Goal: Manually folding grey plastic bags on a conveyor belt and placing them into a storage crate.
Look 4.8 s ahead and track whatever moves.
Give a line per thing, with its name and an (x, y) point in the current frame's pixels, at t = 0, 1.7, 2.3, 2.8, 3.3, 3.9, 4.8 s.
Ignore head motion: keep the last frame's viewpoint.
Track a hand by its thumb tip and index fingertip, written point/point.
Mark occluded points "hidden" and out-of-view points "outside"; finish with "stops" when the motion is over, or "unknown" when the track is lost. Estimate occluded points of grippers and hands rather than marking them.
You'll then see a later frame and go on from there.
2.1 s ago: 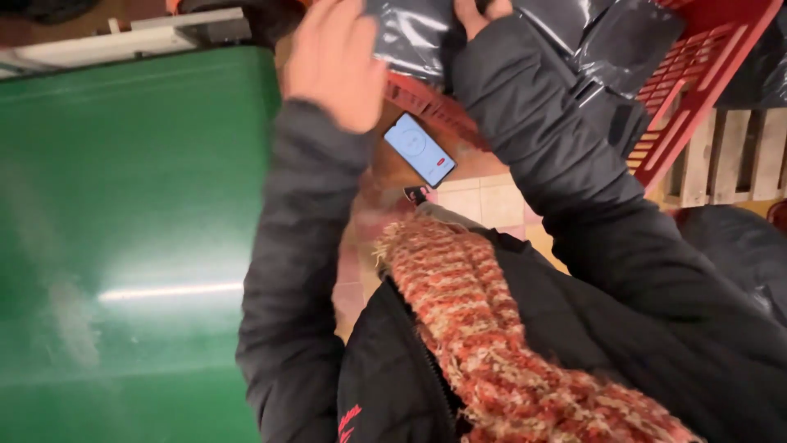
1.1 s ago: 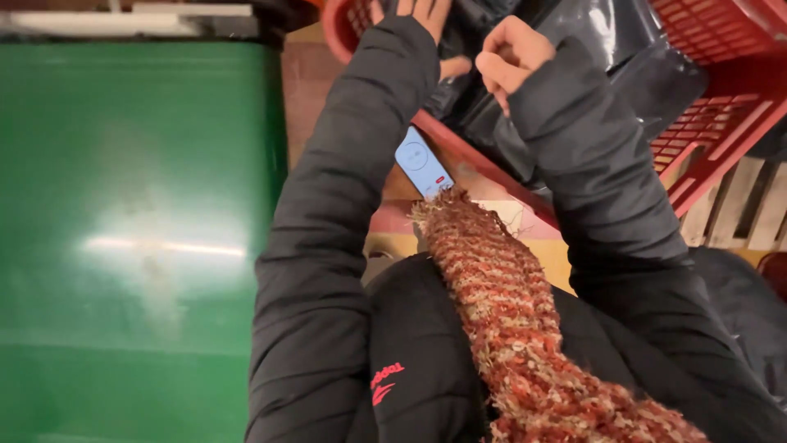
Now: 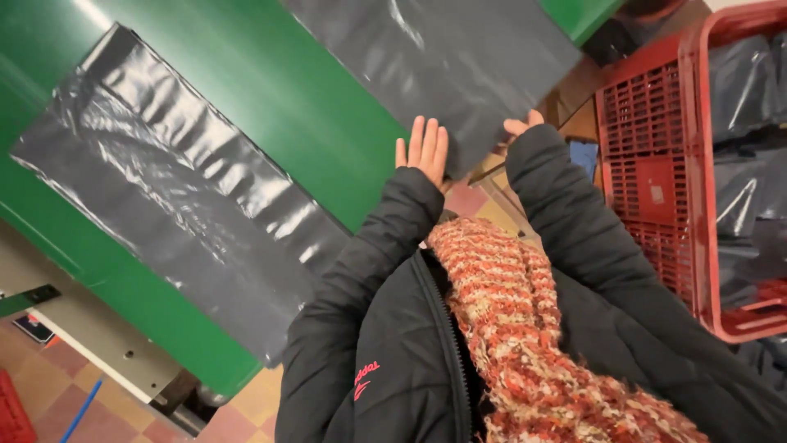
grey plastic bag: (443, 64) (455, 31) (486, 51) (513, 69) (525, 71) (509, 93) (509, 93)
grey plastic bag: (184, 191) (184, 191) (184, 191) (184, 191) (184, 191) (268, 206) (271, 146)
left hand: (452, 181)/(441, 129) (385, 50)/(413, 43) (438, 133)/(414, 108) (459, 114)/(453, 113) (481, 67)/(457, 73) (309, 318)/(289, 300) (143, 131)/(134, 129)

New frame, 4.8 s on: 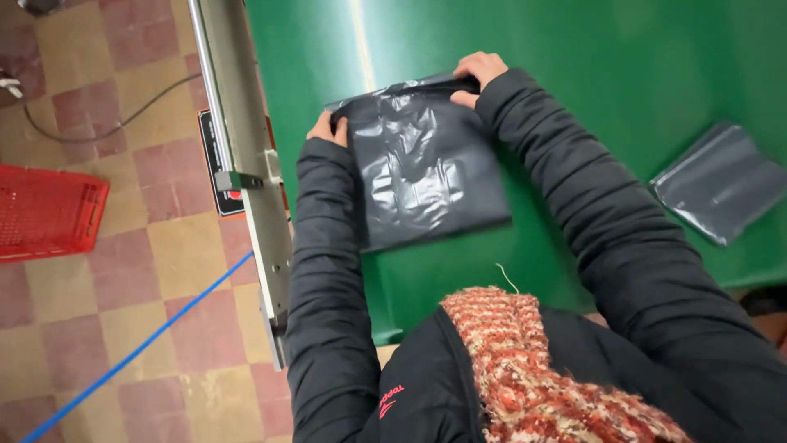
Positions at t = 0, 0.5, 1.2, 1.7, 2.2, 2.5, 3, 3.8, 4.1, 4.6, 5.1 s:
grey plastic bag: (722, 182) (722, 182) (722, 182) (722, 182) (722, 182) (697, 140) (659, 77) hidden hidden hidden hidden
grey plastic bag: (421, 162) (416, 179) (419, 193) (454, 199) (486, 205) (644, 160) (637, 114) (757, 272) (707, 222) outside outside
left hand: (343, 117)/(334, 112) (351, 154)/(383, 148) (375, 252)/(374, 233) (414, 191)/(425, 211) (463, 203)/(454, 195) (621, 128)/(602, 116) (618, 86)/(590, 67) (740, 278)/outside (722, 245)/(772, 226) outside (623, 320)/(636, 312)
right hand: (455, 98)/(458, 74) (440, 126)/(439, 112) (451, 225)/(442, 211) (466, 244)/(458, 233) (505, 219)/(520, 206) (703, 167)/(729, 156) (673, 115)/(708, 104) (776, 276)/outside (731, 257)/(741, 254) outside (705, 254)/(711, 249)

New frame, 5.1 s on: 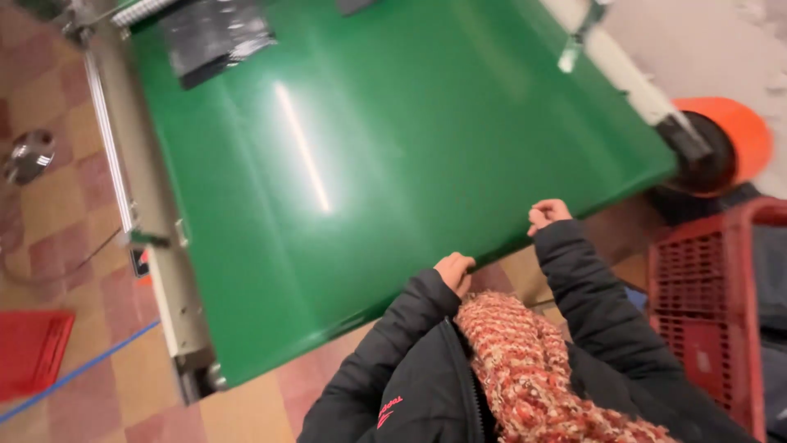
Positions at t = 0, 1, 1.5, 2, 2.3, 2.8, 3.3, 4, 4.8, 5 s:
grey plastic bag: (652, 197) outside outside outside outside outside outside outside hidden hidden
grey plastic bag: (354, 6) (489, 157) (483, 148) (472, 134) (477, 122) (476, 137) (503, 144) (521, 145) (528, 159) (528, 159)
grey plastic bag: (215, 37) (215, 37) (215, 37) (215, 37) (215, 37) (215, 37) (215, 37) (215, 37) (327, 280) (321, 264)
left hand: (468, 273)/(473, 261) (481, 249)/(491, 223) (467, 190)/(467, 182) (404, 121)/(389, 121) (455, 133)/(443, 115) (387, 169)/(421, 160) (473, 210)/(474, 206) (478, 164)/(462, 156) (320, 338)/(315, 322) (305, 349)/(300, 345)
right hand: (534, 209)/(539, 204) (554, 235)/(551, 218) (605, 178)/(615, 176) (482, 80)/(483, 51) (481, 96)/(479, 79) (526, 147)/(520, 142) (490, 211)/(476, 199) (552, 168)/(553, 163) (399, 292)/(385, 286) (423, 291)/(409, 287)

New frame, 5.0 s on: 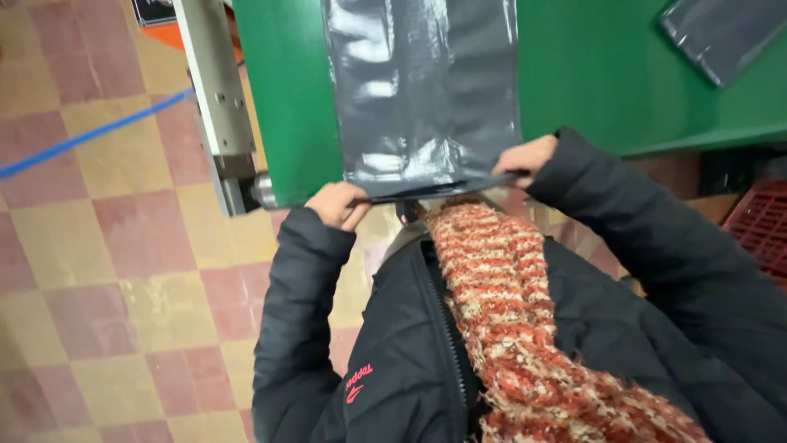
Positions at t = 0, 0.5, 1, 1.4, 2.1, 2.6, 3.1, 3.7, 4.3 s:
grey plastic bag: (726, 34) (726, 34) (726, 34) (726, 34) (726, 34) (726, 34) (726, 34) (726, 34) outside
grey plastic bag: (424, 96) (420, 11) (414, 14) (405, 41) (410, 27) (426, 52) (554, 66) (776, 68) (692, 19)
left hand: (364, 196)/(360, 189) outside outside outside/(322, 1) (408, 47)/outside (388, 121)/(388, 118) (559, 41)/(534, 36) outside outside
right hand: (513, 171)/(499, 161) outside outside (473, 29)/(470, 22) (417, 36)/outside (401, 125)/(391, 89) (592, 78)/(584, 77) outside outside

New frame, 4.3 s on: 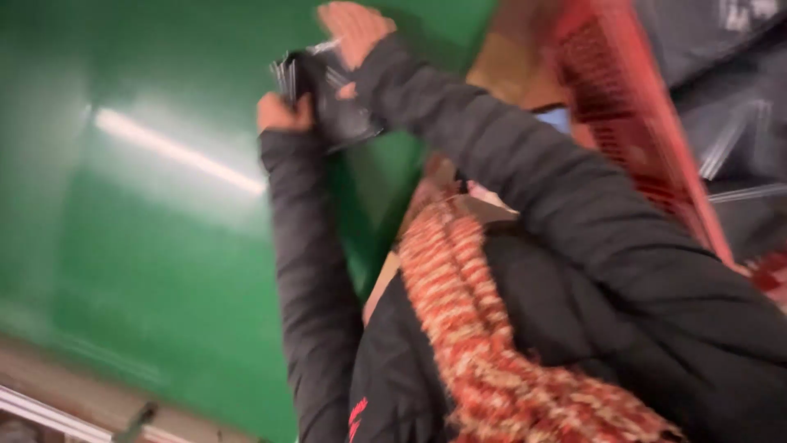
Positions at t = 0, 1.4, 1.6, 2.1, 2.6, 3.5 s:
grey plastic bag: hidden hidden hidden hidden (324, 126) (307, 155)
left hand: (304, 95)/(281, 105) (296, 283)/(286, 284) (307, 278)/(297, 279) (344, 265)/(324, 254) (355, 202)/(321, 175) (213, 185)/(194, 178)
right hand: (336, 90)/(317, 13) (542, 52)/(552, 3) (449, 84)/(451, 44) (402, 121)/(406, 93) (405, 104)/(402, 106) unknown

